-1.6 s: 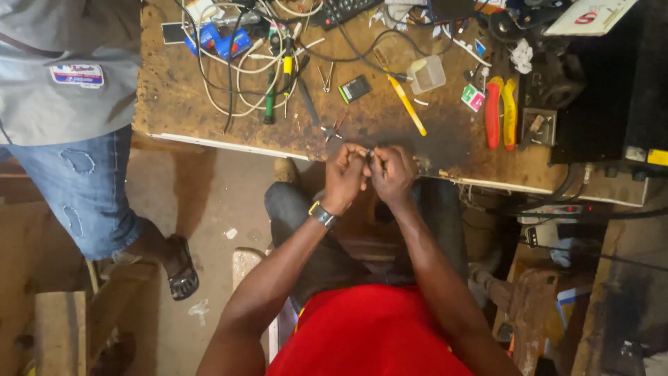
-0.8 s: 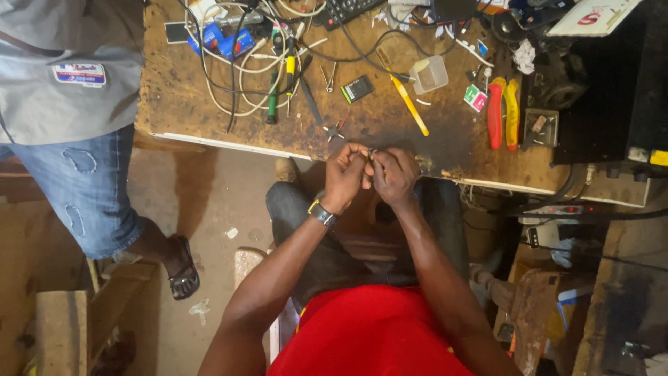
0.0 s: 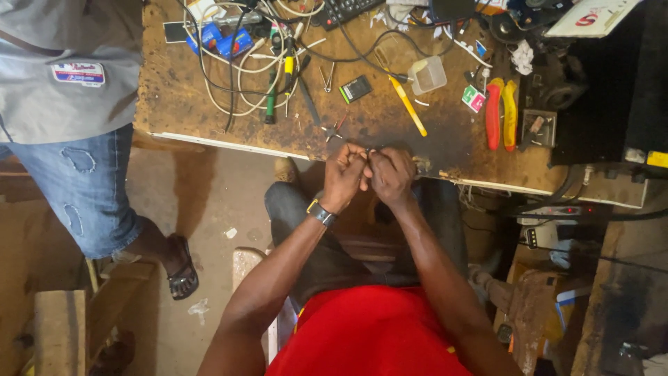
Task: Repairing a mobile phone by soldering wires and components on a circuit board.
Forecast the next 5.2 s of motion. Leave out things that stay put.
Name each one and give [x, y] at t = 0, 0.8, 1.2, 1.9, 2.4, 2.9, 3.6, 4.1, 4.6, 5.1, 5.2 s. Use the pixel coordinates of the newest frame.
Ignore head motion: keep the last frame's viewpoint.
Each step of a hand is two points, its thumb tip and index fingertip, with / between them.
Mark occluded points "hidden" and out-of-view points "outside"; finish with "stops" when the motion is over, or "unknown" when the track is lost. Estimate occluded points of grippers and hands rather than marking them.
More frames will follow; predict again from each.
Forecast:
small thin metal blade: [372, 154] [373, 151] [380, 142] [393, 125] stops
right hand: [372, 155]/[370, 156] [377, 150]/[378, 149] [388, 132]/[391, 126] [381, 149]/[375, 143] [393, 139]/[388, 138] [375, 147]/[371, 137] [387, 145]/[382, 144] [369, 174]/[375, 166] [381, 161]/[379, 161] [388, 164]/[386, 161] [388, 163]/[386, 160]

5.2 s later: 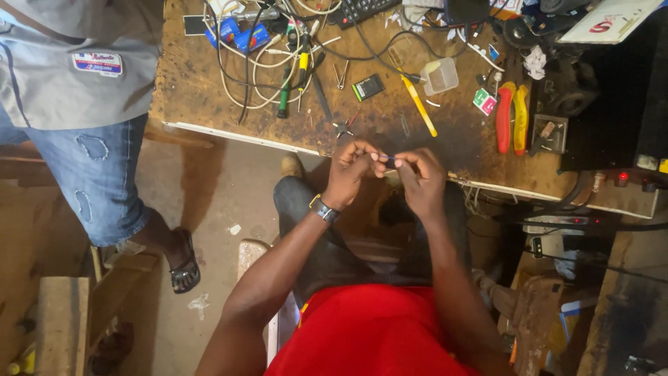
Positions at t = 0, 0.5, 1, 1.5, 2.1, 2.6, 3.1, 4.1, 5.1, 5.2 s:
thin blue wire: [387, 159] [386, 152] [380, 143] [379, 144] [379, 147] stops
small thin metal blade: [405, 126] [405, 126] hidden hidden [387, 148] [385, 149] [383, 150] hidden hidden hidden
right hand: [398, 160]/[396, 156] [406, 138]/[413, 131] [401, 130]/[405, 124] [400, 132]/[403, 121] [389, 147]/[389, 142] [386, 145]/[386, 141] [386, 145]/[387, 142] [384, 148]/[382, 147] stops

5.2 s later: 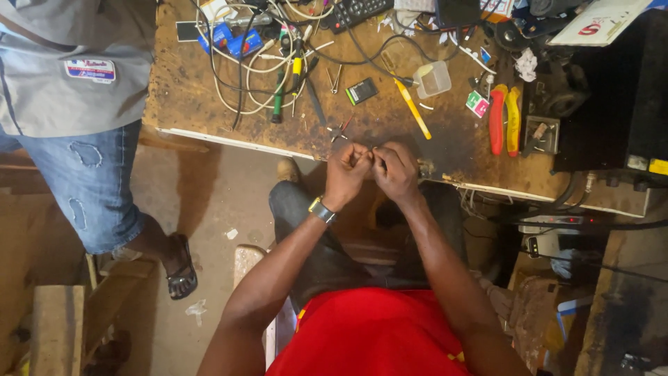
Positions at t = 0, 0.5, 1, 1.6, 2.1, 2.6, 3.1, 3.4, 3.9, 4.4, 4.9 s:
small thin metal blade: hidden hidden [375, 150] hidden hidden [378, 151] [374, 150] [374, 149] [376, 147] [377, 146] [399, 121]
right hand: [377, 150]/[375, 150] [376, 150]/[375, 151] [378, 151]/[381, 150] [379, 150]/[377, 151] [379, 149]/[376, 150] [377, 151]/[378, 144] [377, 149]/[380, 147] [377, 149]/[379, 148] [376, 154]/[376, 149] [384, 140]/[383, 140] [404, 128]/[405, 119]

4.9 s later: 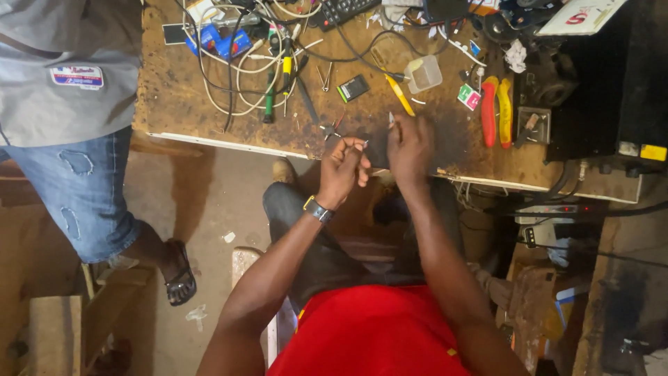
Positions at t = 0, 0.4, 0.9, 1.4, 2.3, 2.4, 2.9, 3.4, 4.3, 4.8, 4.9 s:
right hand: [396, 126]/[397, 117] [375, 145]/[375, 136] [373, 147]/[369, 144] [374, 150]/[372, 148] [390, 133]/[386, 128] [388, 133]/[385, 126] [371, 148]/[370, 143] [374, 146]/[373, 137] [378, 144]/[377, 144] [397, 131]/[392, 132] [400, 132]/[395, 132]

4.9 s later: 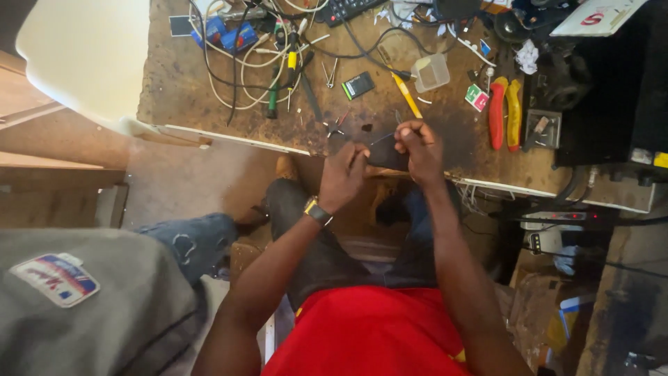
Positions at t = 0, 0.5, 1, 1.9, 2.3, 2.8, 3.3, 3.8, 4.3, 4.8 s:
thin blue wire: [381, 139] [382, 138] [383, 141] hidden hidden [383, 142] [378, 137] [312, 132] [291, 118] [318, 128]
left hand: [362, 153]/[366, 152] [369, 152]/[368, 142] [370, 151]/[371, 148] [378, 151]/[376, 153] [374, 152]/[376, 149] [374, 150]/[375, 149] [362, 141]/[362, 137] [288, 123]/[290, 125] [276, 118]/[279, 121] [304, 126]/[306, 129]
right hand: [404, 129]/[400, 129] [402, 129]/[399, 128] [402, 130]/[398, 129] [401, 131]/[397, 130] [403, 136]/[395, 128] [398, 131]/[393, 131] [393, 129]/[390, 127] [328, 129]/[326, 126] [306, 135]/[303, 120] [358, 142]/[359, 137]

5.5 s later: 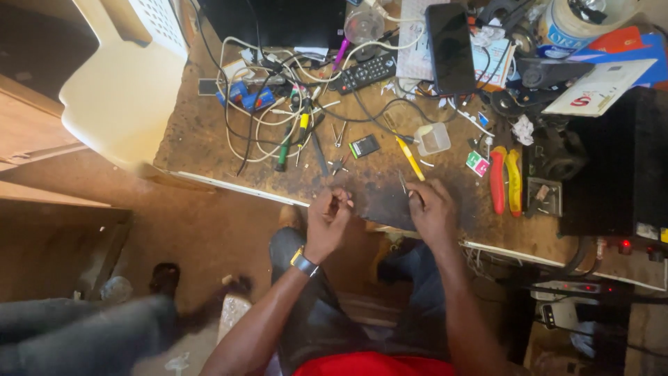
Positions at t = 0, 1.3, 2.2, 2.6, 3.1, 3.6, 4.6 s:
thin blue wire: [353, 205] [382, 217] [380, 214] [372, 210] [359, 201] [365, 193] [348, 190]
left hand: [347, 203]/[347, 203] [375, 217]/[375, 212] [372, 213]/[372, 208] [370, 212]/[369, 206] [350, 199]/[356, 196] [351, 199]/[349, 187] [339, 189]/[342, 183]
right hand: [411, 193]/[407, 186] [401, 195]/[397, 187] [422, 192]/[415, 186] [374, 219]/[377, 205] [372, 202]/[367, 198] [383, 196]/[378, 192] [324, 137]/[336, 132]

